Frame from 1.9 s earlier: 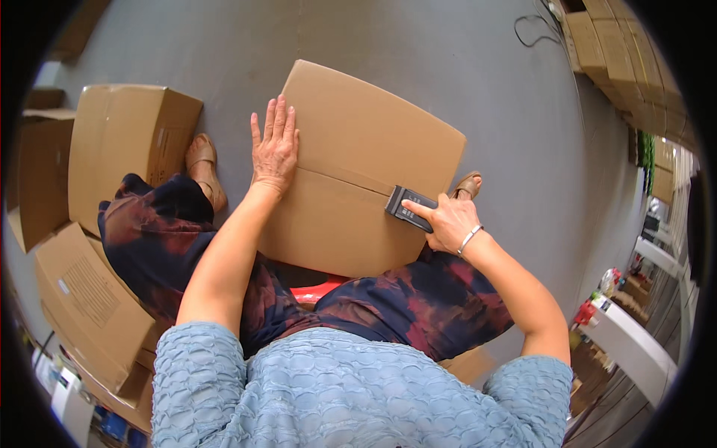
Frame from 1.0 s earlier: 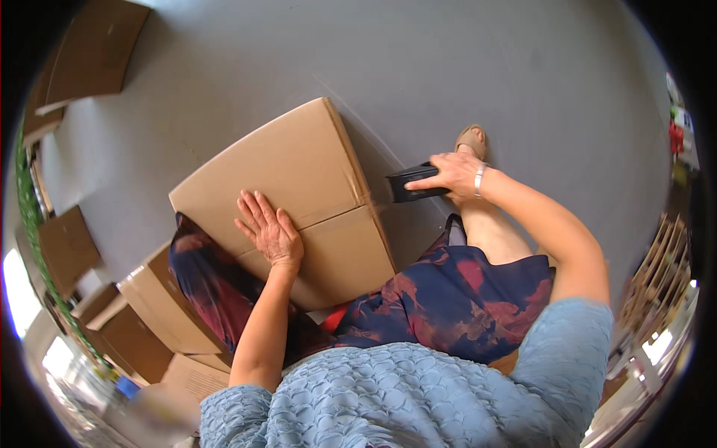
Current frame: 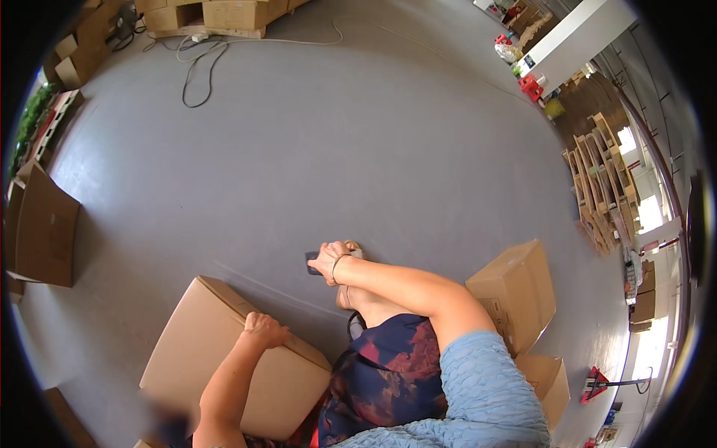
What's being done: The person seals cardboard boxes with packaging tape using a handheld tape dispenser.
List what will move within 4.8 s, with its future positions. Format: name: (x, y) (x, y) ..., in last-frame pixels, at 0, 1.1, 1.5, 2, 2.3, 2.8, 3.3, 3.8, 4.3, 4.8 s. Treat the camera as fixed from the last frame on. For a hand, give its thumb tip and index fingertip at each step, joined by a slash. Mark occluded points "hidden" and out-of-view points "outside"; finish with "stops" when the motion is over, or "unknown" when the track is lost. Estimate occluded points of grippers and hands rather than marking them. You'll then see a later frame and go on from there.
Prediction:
closed brown cardboard box: (233, 361) (222, 373) (226, 371) (219, 375) (224, 359) (225, 369) (230, 370) (229, 375) (225, 357) (258, 296)
black handheld tape dispenser with tape roll: (325, 262) (220, 300) (339, 368) (344, 345) (335, 305) (297, 321) (287, 328) (266, 344) (246, 360) (246, 350)
left hand: (289, 327)/(275, 331) (207, 312)/(187, 295) (198, 307)/(179, 291) (319, 371)/(309, 352) (328, 362)/(324, 357) (245, 316)/(245, 304) (206, 262)/(204, 273) (192, 392)/(174, 399) (202, 403)/(223, 407) (311, 345)/(273, 348)
right hand: (335, 276)/(319, 267) (223, 310)/(221, 288) (351, 382)/(335, 354) (347, 353)/(341, 333) (339, 324)/(335, 290) (309, 342)/(299, 302) (299, 353)/(284, 312) (281, 366)/(261, 327) (268, 377)/(239, 343) (246, 359)/(232, 322)

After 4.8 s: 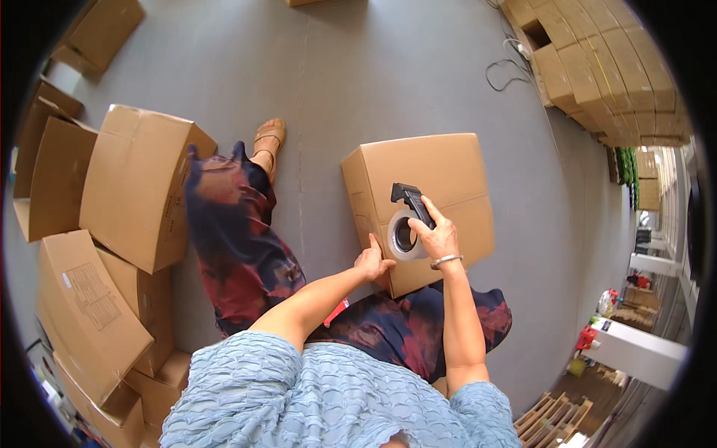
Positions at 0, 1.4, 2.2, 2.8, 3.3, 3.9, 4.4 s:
black handheld tape dispenser with tape roll: (410, 218) (399, 245) (399, 252) (394, 237) (385, 214) (383, 219) (379, 220)
left hand: (394, 264)/(365, 233) (372, 203)/(381, 231) (388, 220)/(389, 227) (348, 136)/(349, 140) (356, 124)/(355, 128) (354, 145)/(351, 147) (351, 153)/(346, 152)
right hand: (411, 222)/(424, 199) (396, 269)/(404, 235) (396, 278)/(404, 245) (388, 261)/(401, 225) (377, 237)/(390, 200) (379, 243)/(387, 210) (374, 242)/(383, 211)

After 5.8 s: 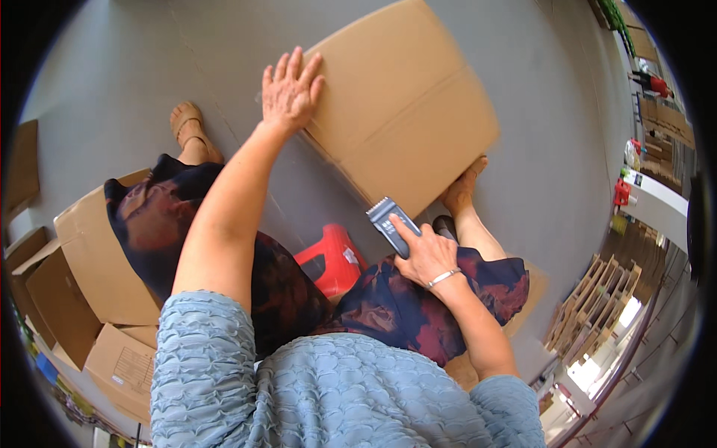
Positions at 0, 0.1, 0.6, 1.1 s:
closed brown cardboard box: (395, 112) (394, 120) (405, 106) (403, 95)
black handheld tape dispenser with tape roll: (394, 226) (412, 249) (416, 253) (397, 128)
left hand: (319, 78)/(315, 54) (319, 79)/(313, 54) (313, 67)/(309, 47) (290, 45)/(290, 31)
right hand: (402, 259)/(395, 216) (418, 278)/(413, 240) (415, 269)/(408, 246) (416, 141)/(406, 107)

